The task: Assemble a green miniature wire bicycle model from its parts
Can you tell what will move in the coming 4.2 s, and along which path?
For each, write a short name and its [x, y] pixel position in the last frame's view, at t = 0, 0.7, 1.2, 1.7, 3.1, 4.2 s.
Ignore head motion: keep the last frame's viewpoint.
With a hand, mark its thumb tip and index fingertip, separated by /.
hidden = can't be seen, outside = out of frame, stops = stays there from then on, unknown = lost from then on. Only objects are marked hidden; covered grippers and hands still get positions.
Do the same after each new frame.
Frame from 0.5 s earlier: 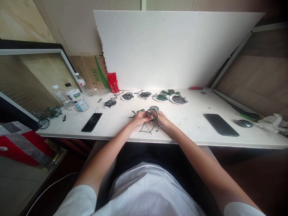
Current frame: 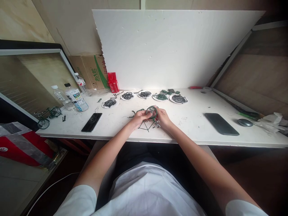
green miniature bicycle frame with one wheel: [147, 118] [137, 109] [137, 109] [137, 109] [138, 108] [140, 108]
left hand: [153, 114]/[153, 114] [134, 103]/[133, 105] [135, 104]/[134, 104] [136, 104]/[134, 104] [136, 103]/[135, 103] [140, 104]/[139, 105]
right hand: [154, 105]/[157, 116] [163, 118]/[161, 119] [162, 120]/[162, 121] [164, 118]/[162, 118] [150, 121]/[149, 121] [147, 113]/[148, 116]

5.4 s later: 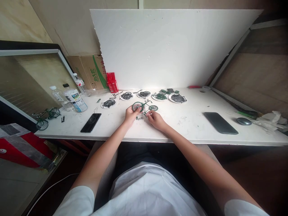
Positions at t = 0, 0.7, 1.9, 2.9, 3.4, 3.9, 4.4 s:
right hand: [147, 114]/[148, 117] [146, 115]/[147, 117] [147, 115]/[148, 117] [144, 118]/[144, 119] [144, 118]/[141, 114] stops

